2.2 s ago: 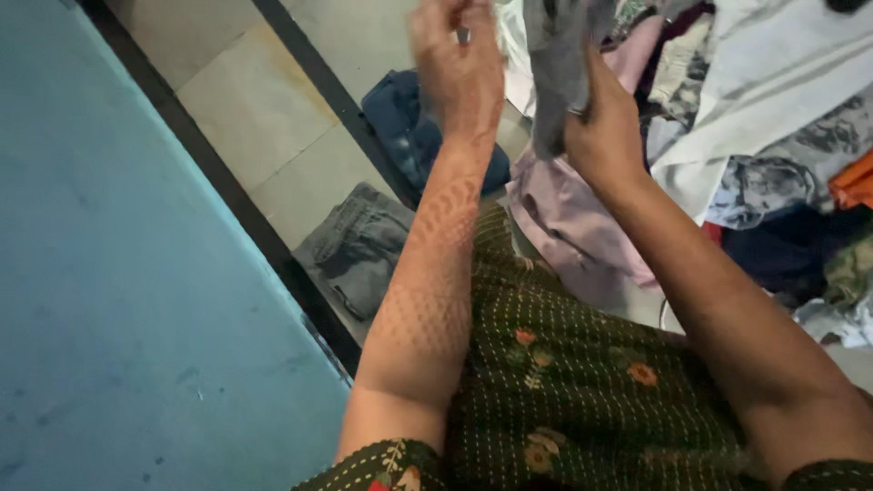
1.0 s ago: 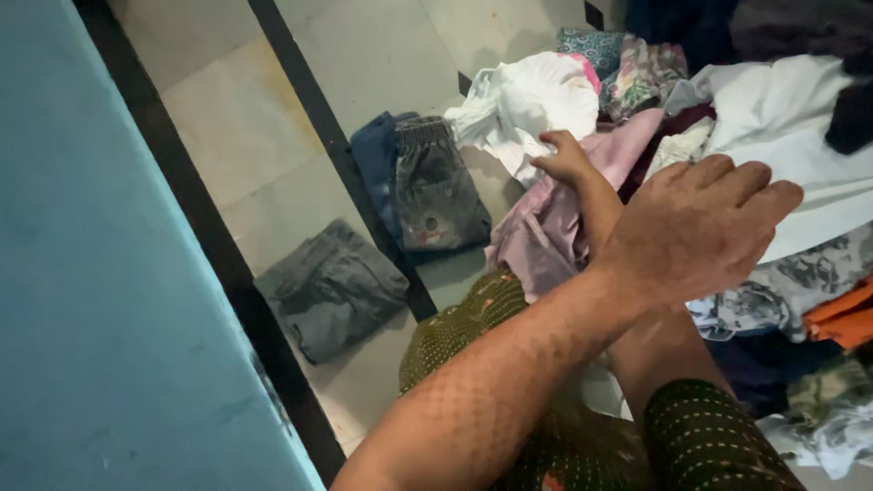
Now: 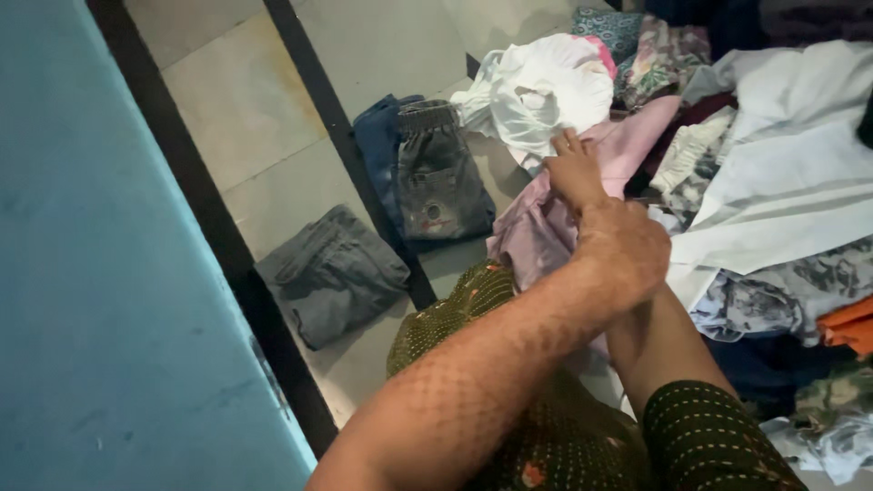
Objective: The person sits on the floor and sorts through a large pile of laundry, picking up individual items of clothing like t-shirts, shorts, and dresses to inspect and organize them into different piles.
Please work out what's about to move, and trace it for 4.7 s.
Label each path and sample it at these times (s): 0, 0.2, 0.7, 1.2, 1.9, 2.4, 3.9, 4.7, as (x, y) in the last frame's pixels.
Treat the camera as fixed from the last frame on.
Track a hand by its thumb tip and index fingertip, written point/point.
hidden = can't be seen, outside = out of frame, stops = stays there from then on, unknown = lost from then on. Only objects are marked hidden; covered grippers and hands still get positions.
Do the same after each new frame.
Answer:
white garment with pink print: (540, 93) (540, 93) (577, 107) (798, 189) outside outside outside outside
left hand: (642, 255)/(649, 239) (635, 252)/(638, 240) (648, 241)/(641, 237) (746, 221)/(676, 145) (801, 380)/(809, 282) outside (794, 379)/(765, 355) (794, 481)/(810, 416)
right hand: (556, 173)/(549, 164) (565, 194)/(555, 167) (665, 105)/(674, 74) outside outside outside outside outside

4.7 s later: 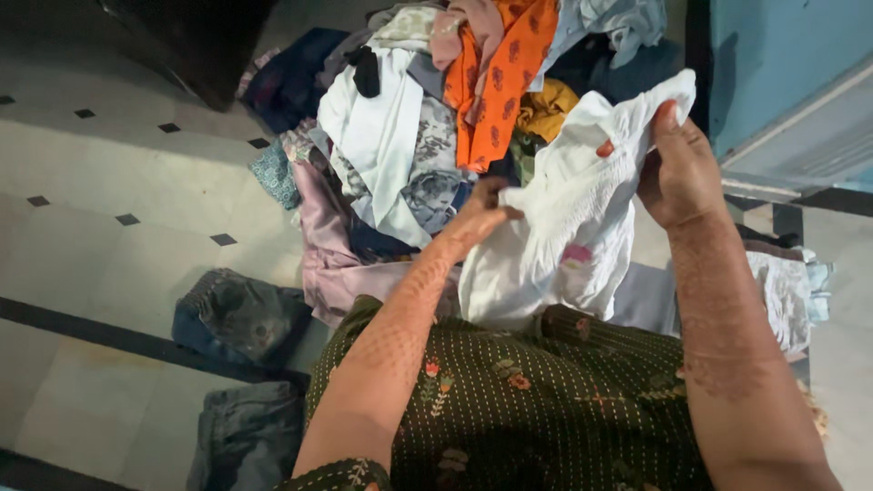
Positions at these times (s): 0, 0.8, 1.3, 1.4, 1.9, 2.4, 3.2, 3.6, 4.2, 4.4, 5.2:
white garment with pink print: (570, 211) (548, 211) (530, 231) (522, 224) (516, 202) (512, 199) (496, 140) (507, 151) (500, 127) (503, 133) (491, 153)
left hand: (517, 215)/(504, 183) (488, 191)/(483, 150) (454, 195)/(451, 169) (446, 182)/(442, 156) (420, 166)/(424, 136) (416, 166)/(403, 134) (495, 157)/(477, 119) (490, 164)/(459, 125) (502, 153)/(468, 127) (484, 154)/(460, 155) (446, 124)/(416, 112)
right hand: (668, 104)/(629, 114) (651, 124)/(642, 138) (604, 181)/(627, 186) (596, 209)/(617, 198) (610, 175)/(631, 153) (633, 146)/(651, 123) (534, 155)/(554, 132) (521, 158)/(539, 130) (504, 165)/(516, 114) (490, 193)/(485, 134) (517, 214)/(512, 195)

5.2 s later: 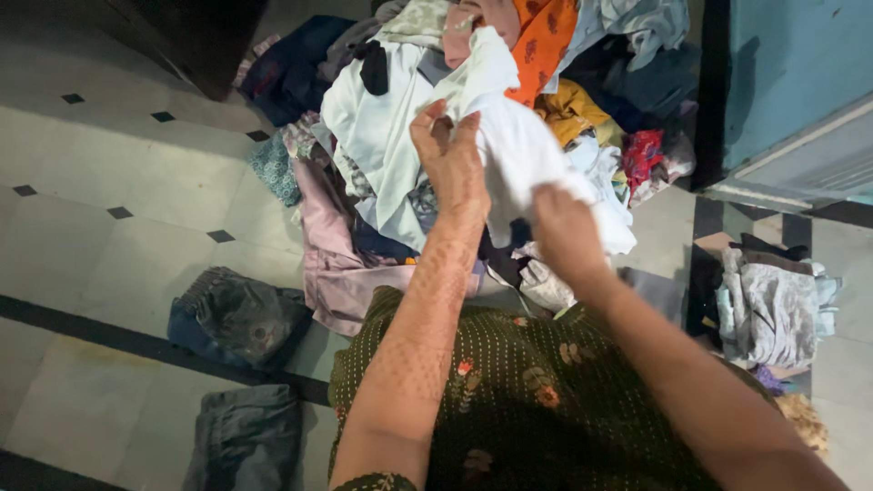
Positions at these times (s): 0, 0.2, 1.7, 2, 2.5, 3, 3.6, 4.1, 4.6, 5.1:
white garment with pink print: (518, 150) (482, 143) (527, 177) (542, 199) (544, 196) (542, 190) (550, 196) (563, 212) (538, 189) (521, 207)
left hand: (475, 119)/(443, 106) (453, 116)/(426, 99) (462, 134)/(442, 130) (499, 155)/(467, 133) (497, 195)/(495, 147) (483, 167)/(471, 148) (497, 158)/(488, 147) (525, 228)/(508, 188) (490, 165)/(480, 174) (479, 180)/(433, 158)
right hand: (540, 214)/(536, 193) (564, 262)/(537, 248) (599, 119)/(597, 94) (620, 116)/(613, 92) (605, 141)/(597, 128) (602, 166)/(592, 124) (615, 138)/(618, 130) (628, 117)/(624, 105) (583, 180)/(567, 170) (565, 176)/(561, 173)

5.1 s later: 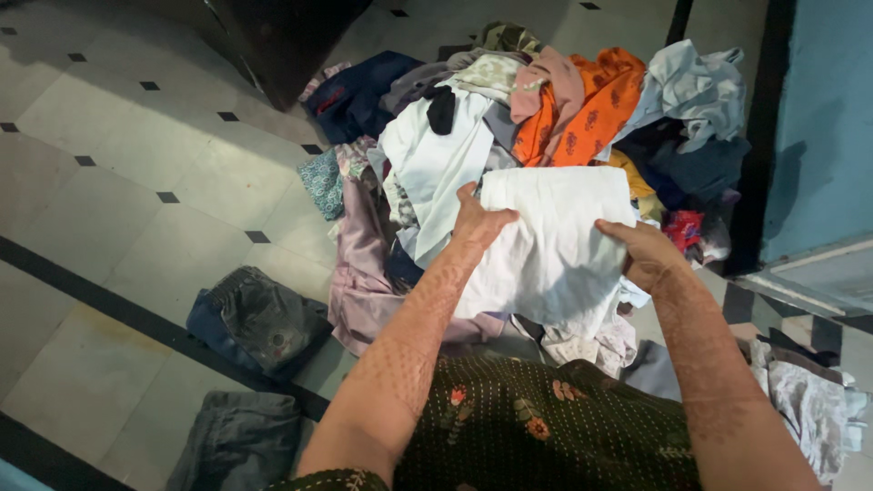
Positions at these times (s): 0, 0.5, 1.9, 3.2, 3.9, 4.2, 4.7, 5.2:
white garment with pink print: (552, 245) (557, 248) (565, 199) (587, 207) (735, 358) (810, 386) outside outside
left hand: (517, 212)/(475, 185) (530, 212)/(526, 182) (559, 186)/(522, 170) (529, 159)/(551, 153) (598, 326)/(587, 305) (612, 348)/(598, 324) (688, 447)/(695, 427) (644, 433)/(640, 416)
right hand: (601, 224)/(597, 221) (612, 230)/(602, 217) (576, 237)/(575, 181) (672, 196)/(610, 187) (655, 375)/(660, 363) (678, 411)/(691, 394) outside outside

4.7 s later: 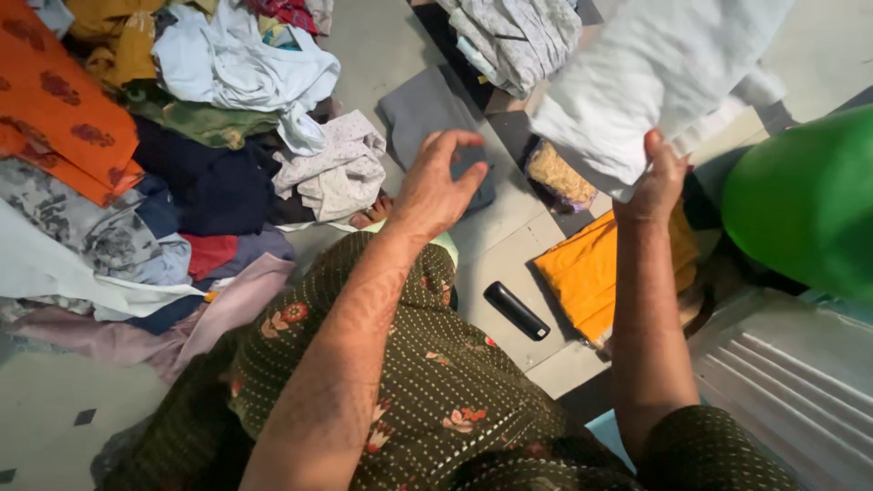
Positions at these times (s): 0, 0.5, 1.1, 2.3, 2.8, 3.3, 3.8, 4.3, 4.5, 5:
white garment with pink print: (655, 75) (609, 124) (597, 110) (595, 95) (563, 178) stops
white sleeveless undershirt: (245, 65) (245, 65) (245, 65) (245, 65) (245, 65) (245, 65) (227, 111) (189, 263) (132, 246) (121, 236)
left hand: (483, 170)/(475, 141) (467, 179)/(458, 161) (482, 190)/(467, 173) (465, 193)/(464, 177) (415, 175)/(399, 148) (209, 279)/(193, 261) (258, 274)/(227, 253) (196, 224)/(182, 217) (189, 292)/(167, 259) outside
right hand: (650, 142)/(648, 118) (591, 182)/(600, 172) (631, 112)/(638, 117) (584, 99)/(643, 73) (484, 127)/(486, 108) (324, 159)/(311, 130) (223, 189)/(223, 182) outside outside (63, 116)/outside

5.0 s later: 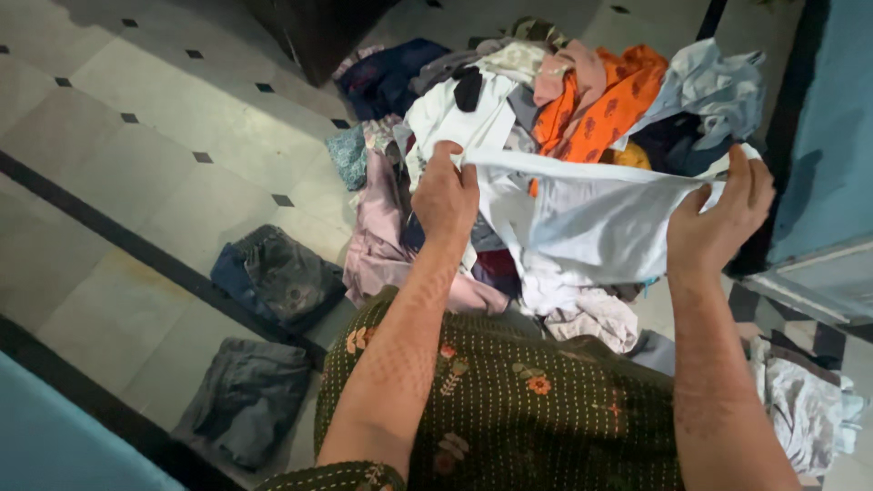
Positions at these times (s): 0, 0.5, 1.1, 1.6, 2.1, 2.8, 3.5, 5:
white sleeveless undershirt: (587, 218) (574, 222) (572, 247) (578, 244) (577, 250) (569, 225) (592, 194) (569, 234)
left hand: (470, 166)/(457, 156) (494, 161)/(512, 166) (534, 198)/(514, 168) (518, 182)/(494, 146) (490, 187)/(501, 167) (493, 139)/(487, 149) (581, 152)/(589, 136) (550, 157)/(555, 155)
right hand: (709, 200)/(731, 155) (702, 194)/(698, 165) (706, 187)/(710, 194) (705, 187)/(699, 193) (669, 215)/(663, 194) (676, 174)/(682, 158) (662, 123)/(656, 114) (595, 207)/(614, 173)

